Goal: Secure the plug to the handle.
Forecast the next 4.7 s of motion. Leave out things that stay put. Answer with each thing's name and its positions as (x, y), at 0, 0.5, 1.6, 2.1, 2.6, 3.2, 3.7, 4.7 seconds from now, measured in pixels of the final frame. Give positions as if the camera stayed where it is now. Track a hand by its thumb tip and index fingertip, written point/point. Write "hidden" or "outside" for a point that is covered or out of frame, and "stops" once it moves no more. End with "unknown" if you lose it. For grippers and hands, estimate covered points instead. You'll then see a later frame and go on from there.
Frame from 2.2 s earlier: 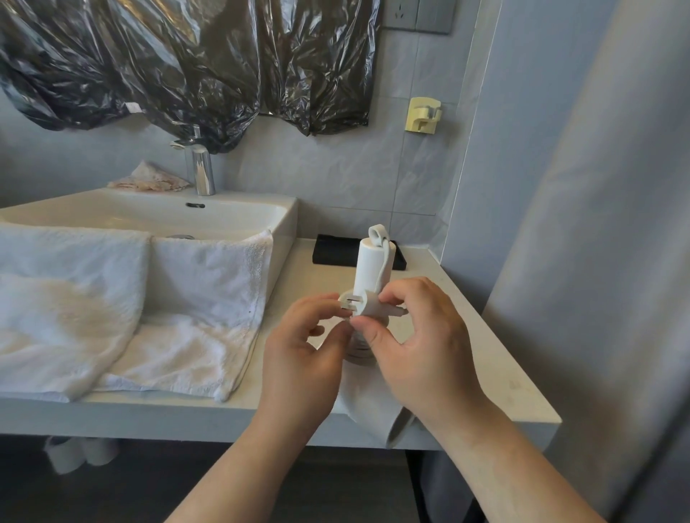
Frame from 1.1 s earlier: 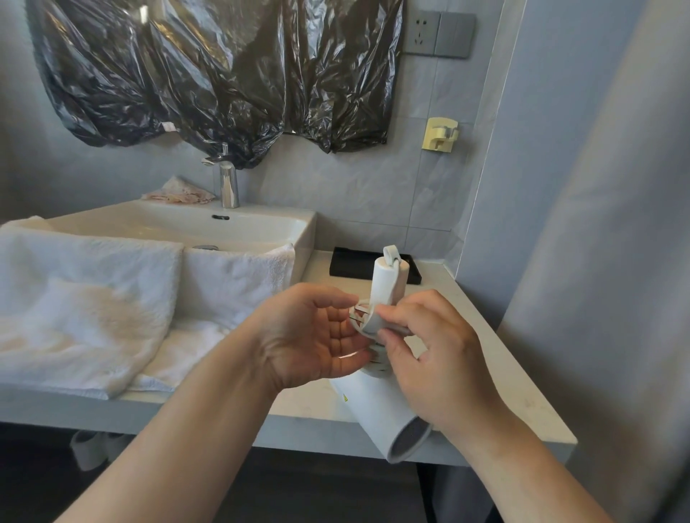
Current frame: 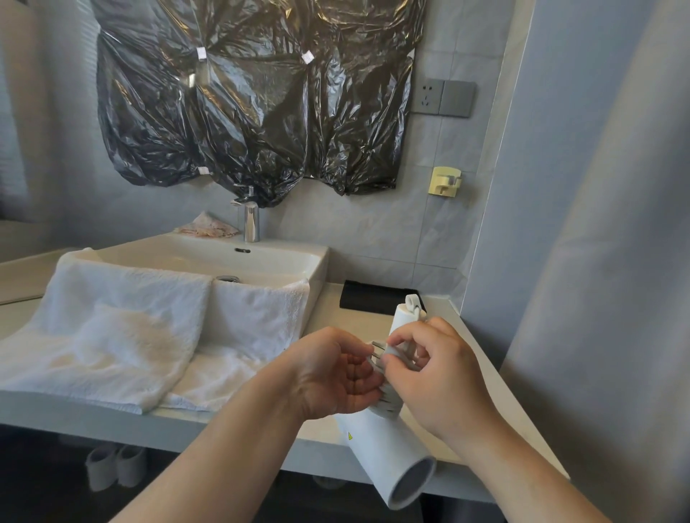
white hair dryer with cord and plug: (385, 415) (383, 419) (384, 407) (383, 397) (387, 396) (391, 395) (392, 391) (397, 389)
left hand: (374, 362)/(380, 363) (375, 368)/(381, 371) (374, 360)/(370, 367) (374, 352)/(375, 354) (378, 345)/(381, 346) (383, 358)/(399, 343) (387, 361)/(396, 339) (391, 356)/(394, 357)
right hand: (385, 356)/(386, 347) (385, 364)/(382, 347) (383, 361)/(375, 342) (385, 349)/(375, 331) (388, 346)/(383, 325) (394, 348)/(395, 340) (405, 349)/(395, 336) (411, 342)/(430, 310)

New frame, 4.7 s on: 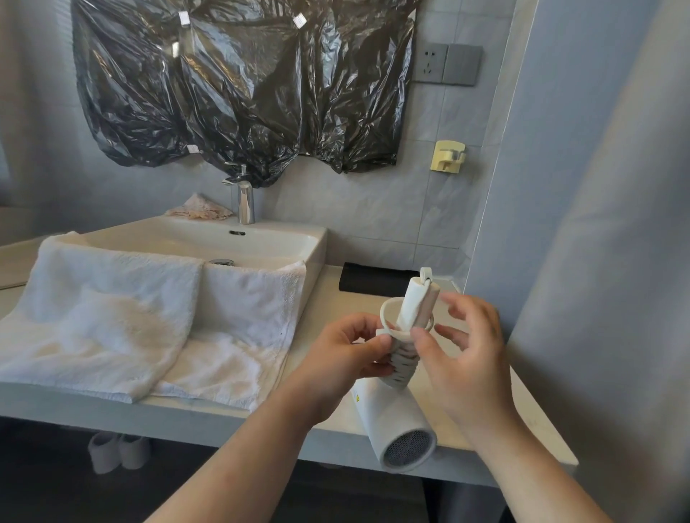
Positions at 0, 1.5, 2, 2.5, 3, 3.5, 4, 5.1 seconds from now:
white hair dryer with cord and plug: (399, 375) (406, 375) (415, 375) (406, 376) stops
left hand: (392, 341)/(395, 341) (376, 364)/(380, 382) (399, 360)/(390, 382) (381, 368)/(375, 390) (385, 365)/(377, 390) (378, 377)/(374, 397) (376, 378)/(379, 397) (377, 383)/(383, 400)
right hand: (413, 325)/(434, 291) (395, 354)/(387, 331) (412, 353)/(401, 329) (397, 361)/(390, 328) (415, 341)/(391, 321) (389, 348)/(389, 329) (405, 347)/(400, 338) (408, 355)/(387, 327)

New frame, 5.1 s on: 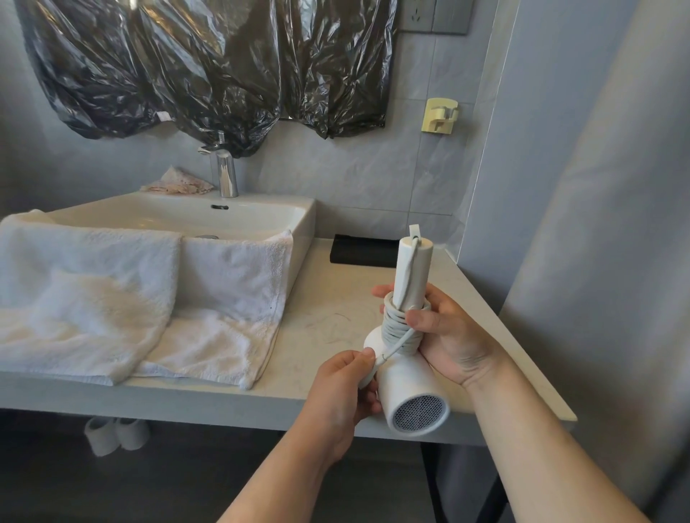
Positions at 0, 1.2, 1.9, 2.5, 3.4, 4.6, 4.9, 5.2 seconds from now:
white hair dryer with cord and plug: (401, 339) (434, 316) (408, 322) (410, 354) (390, 355) (375, 369) (363, 336) (357, 302)
left hand: (372, 352)/(378, 368) (396, 313)/(402, 327) (379, 303)/(363, 289) (376, 308)/(375, 297) (365, 312)/(362, 306) (346, 321)/(333, 336) (334, 324)/(327, 329) (327, 293)/(326, 307)
right hand: (403, 320)/(381, 292) (500, 304)/(468, 270) (431, 388)/(436, 355) (440, 410)/(406, 397) (408, 432)/(398, 396) (388, 416)/(388, 399) (428, 343)/(402, 334) (428, 301)/(417, 293)

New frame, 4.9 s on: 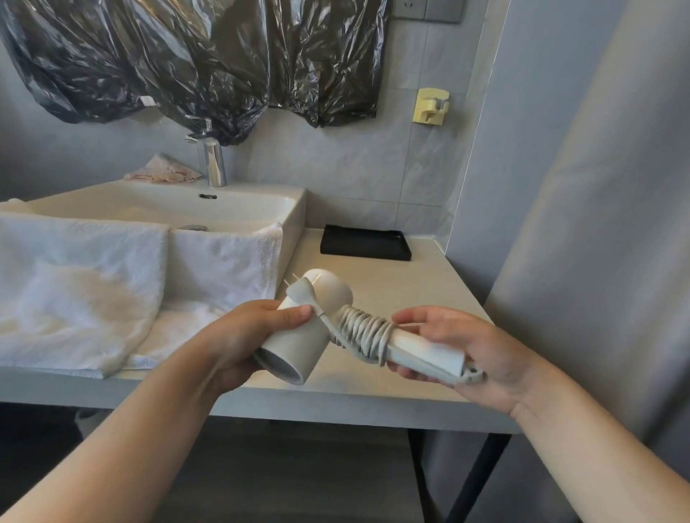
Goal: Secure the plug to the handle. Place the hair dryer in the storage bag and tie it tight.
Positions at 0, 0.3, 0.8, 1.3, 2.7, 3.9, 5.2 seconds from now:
white hair dryer with cord and plug: (350, 331) (345, 296) (330, 240) (304, 139) outside outside outside
left hand: (322, 320)/(316, 323) (316, 286)/(315, 300) (300, 225)/(307, 250) (253, 127)/(271, 144) outside outside outside
right hand: (413, 338)/(389, 328) (416, 295)/(405, 287) (390, 239)/(382, 238) (373, 128)/(367, 137) outside outside outside

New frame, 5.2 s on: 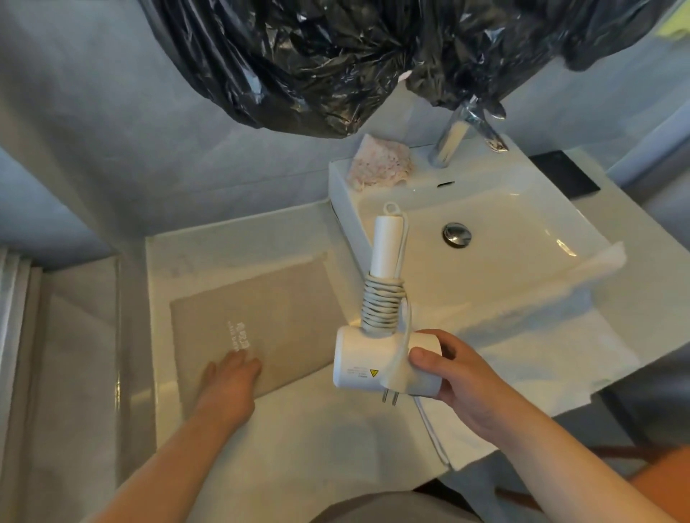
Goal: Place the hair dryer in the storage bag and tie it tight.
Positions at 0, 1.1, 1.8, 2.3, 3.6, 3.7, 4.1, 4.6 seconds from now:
white hair dryer with cord and plug: (383, 321) (390, 352) (333, 419) (311, 404) (307, 378) (306, 378) (308, 375) (303, 378)
beige drawstring storage bag: (259, 329) (272, 322) (268, 299) (272, 312) (264, 312) (264, 311) (264, 305) (277, 307)
left hand: (239, 390)/(255, 369) (297, 378)/(279, 353) (278, 314)/(276, 335) (280, 364)/(290, 360) (272, 398)/(257, 386) (275, 397)/(263, 382) (273, 400)/(272, 368) (266, 376)/(269, 377)
right hand: (405, 354)/(403, 338) (417, 383)/(415, 370) (359, 430)/(366, 416) (324, 384)/(326, 389) (328, 391)/(328, 340) (327, 392)/(328, 352) (319, 395)/(323, 349) (313, 388)/(336, 371)

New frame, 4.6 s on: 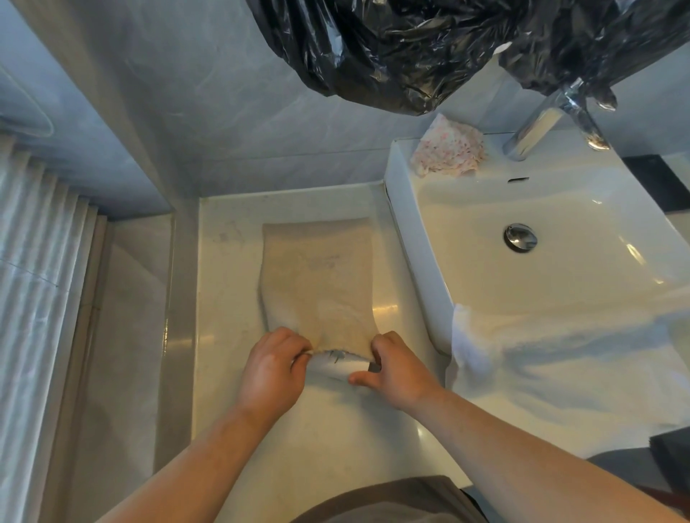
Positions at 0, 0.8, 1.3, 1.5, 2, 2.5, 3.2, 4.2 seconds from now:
white hair dryer with cord and plug: (340, 364) (326, 350) (335, 337) (338, 335) (335, 335) (329, 362) hidden hidden
beige drawstring storage bag: (318, 286) (330, 287) (336, 276) (339, 275) (337, 274) (326, 295) (329, 295) (331, 298)
left hand: (303, 356)/(306, 357) (288, 350)/(289, 358) (309, 340)/(305, 328) (307, 340)/(303, 333) (306, 336)/(309, 327) (287, 354)/(285, 357) (290, 348)/(286, 327) (314, 328)/(308, 333)
right hand: (348, 375)/(373, 362) (355, 364)/(376, 370) (369, 342)/(384, 359) (376, 353)/(383, 358) (370, 326)/(371, 343) (360, 344)/(369, 356) (372, 357)/(365, 348) (361, 300)/(355, 323)

